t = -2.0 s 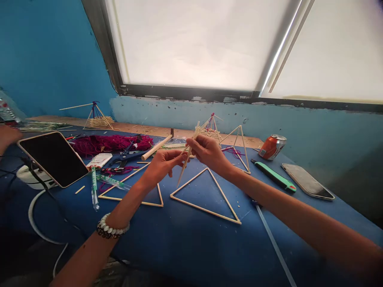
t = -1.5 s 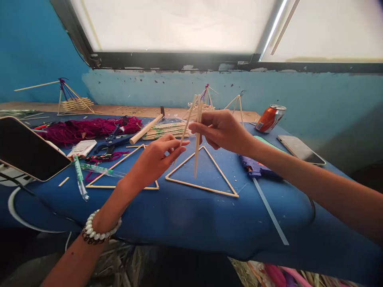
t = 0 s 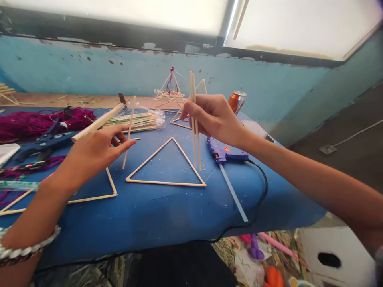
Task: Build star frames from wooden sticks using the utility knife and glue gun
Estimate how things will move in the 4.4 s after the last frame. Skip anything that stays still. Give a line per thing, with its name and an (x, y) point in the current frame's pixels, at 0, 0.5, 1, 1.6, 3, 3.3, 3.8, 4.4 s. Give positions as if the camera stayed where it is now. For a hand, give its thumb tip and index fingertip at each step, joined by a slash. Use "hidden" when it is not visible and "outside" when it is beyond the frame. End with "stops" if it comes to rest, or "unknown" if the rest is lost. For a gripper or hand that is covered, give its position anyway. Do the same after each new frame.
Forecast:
green and black utility knife: hidden hidden hidden hidden (233, 118) (231, 127) (203, 137) (196, 143)
single wooden stick: (129, 132) (128, 151) (133, 146) (157, 132) stops
pair of wooden sticks: (195, 121) (157, 112) (127, 140) (153, 134) stops
left hand: (137, 141)/(133, 132) (135, 150)/(135, 143) (129, 151)/(126, 152) (154, 144)/(149, 146) (159, 148)/(158, 150) (160, 147)/(158, 149) (156, 147)/(156, 149) (156, 147)/(156, 149)
right hand: (181, 100)/(185, 122) (141, 107)/(152, 118) (133, 136)/(136, 137) (198, 125)/(195, 130) (234, 123)/(235, 124) (230, 118)/(223, 125) (199, 143)/(192, 137) (193, 147)/(187, 143)

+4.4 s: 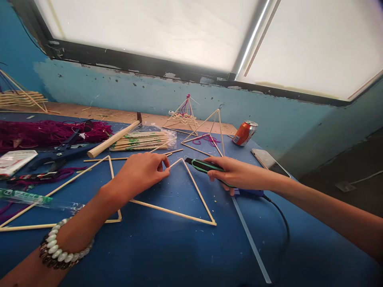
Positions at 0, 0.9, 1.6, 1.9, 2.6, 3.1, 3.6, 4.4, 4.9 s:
green and black utility knife: (209, 170) (208, 165) (233, 182) (216, 163) (201, 157) (205, 159) (221, 173) (247, 212) (270, 240)
wooden stick triangle frame: (175, 195) (175, 192) (175, 190) (174, 190) (174, 191) (174, 191) (173, 190) (172, 186) (170, 187)
right hand: (207, 174)/(200, 167) (206, 172)/(201, 170) (229, 182)/(220, 175) (216, 164)/(210, 161) (199, 156)/(194, 155) (202, 158)/(197, 157) (218, 172)/(208, 170) (253, 216)/(235, 206) (270, 235)/(248, 226)

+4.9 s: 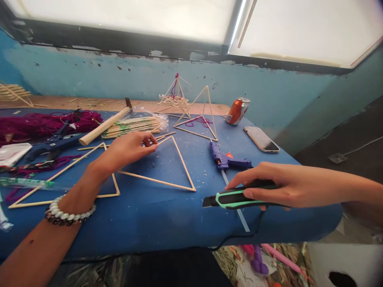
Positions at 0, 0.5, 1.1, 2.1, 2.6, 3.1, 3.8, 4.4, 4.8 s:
green and black utility knife: (245, 198) (215, 163) (195, 140) (191, 135) (196, 121) (187, 95) (165, 102) (199, 88) (185, 91)
wooden stick triangle frame: (162, 166) (162, 168) (158, 169) (159, 171) (160, 165) (167, 137) (162, 175) (157, 170) (159, 176)
left hand: (157, 148)/(156, 147) (154, 147)/(154, 149) (157, 145)/(154, 149) (154, 146)/(153, 149) (153, 140)/(152, 141) (151, 136)/(150, 137) (148, 138)/(152, 143) (152, 142)/(159, 144) (160, 147)/(164, 151)

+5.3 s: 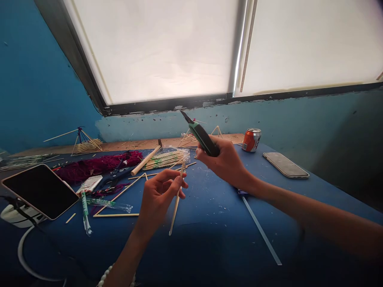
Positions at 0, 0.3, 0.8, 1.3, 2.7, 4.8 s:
green and black utility knife: (202, 137) (208, 155) (207, 178) (215, 181) stops
wooden stick triangle frame: (178, 190) (178, 183) (175, 162) (170, 174) (144, 172) (151, 181)
left hand: (185, 175)/(187, 180) (171, 169)/(173, 171) (179, 143)/(176, 147) (153, 147)/(152, 152) (109, 146)/(109, 159) (124, 157)/(126, 170)
right hand: (198, 153)/(204, 156) (207, 164)/(208, 163) (204, 183)/(208, 179) (205, 166)/(198, 162) (204, 176)/(217, 196) unknown

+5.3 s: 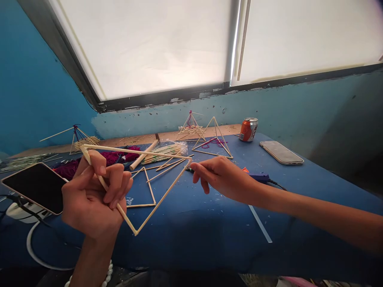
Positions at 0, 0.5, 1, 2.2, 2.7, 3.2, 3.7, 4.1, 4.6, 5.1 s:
wooden stick triangle frame: (137, 180) (131, 182) (137, 184) (144, 177) (160, 171) (176, 163) (182, 162) (188, 164) (190, 171) (188, 172)
left hand: (98, 160)/(105, 176) (94, 165)/(99, 179) (102, 165)/(107, 182) (132, 164)/(134, 168) (155, 151)/(156, 151) (176, 144)/(177, 141) (181, 148)/(181, 146) (170, 161)/(168, 159) (171, 166)/(171, 167) (168, 165)/(170, 163)
right hand: (188, 165)/(196, 186) (200, 160)/(203, 178) (179, 167)/(187, 165) (287, 137)/(288, 136) outside/(381, 166) (257, 162)/(247, 157) (194, 166)/(192, 169) (203, 161)/(203, 164) (202, 168)/(205, 170) (202, 168)/(203, 171)

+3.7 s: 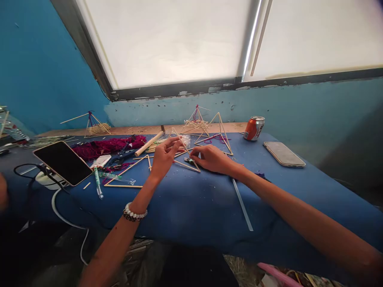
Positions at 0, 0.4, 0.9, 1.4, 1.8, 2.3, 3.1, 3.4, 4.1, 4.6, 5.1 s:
wooden stick triangle frame: (182, 153) (187, 156) (189, 162) (187, 163) (189, 162) (192, 138) (204, 129) (200, 130) (199, 132) (193, 135) (193, 152)
wooden stick triangle frame: (135, 176) (135, 176) (135, 176) (135, 176) (135, 176) (135, 176) (135, 176) (138, 174) (141, 169) (174, 147) (189, 159)
left hand: (182, 140)/(182, 138) (171, 152)/(169, 150) (172, 156)/(171, 157) (169, 155)/(171, 154) (170, 155)/(172, 153) (170, 152)/(170, 149) (138, 157)/(137, 158) (138, 164)/(138, 162) (132, 153)/(130, 156) (170, 134)/(166, 137) (177, 148)/(177, 149)
right hand: (192, 158)/(190, 161) (201, 154)/(201, 157) (200, 160)/(202, 163) (199, 160)/(200, 163) (201, 160)/(201, 163) (207, 144)/(207, 148) (219, 133)/(216, 136) (217, 135)/(214, 138) (215, 136)/(212, 139) (212, 139)/(210, 142) (207, 153)/(208, 154)

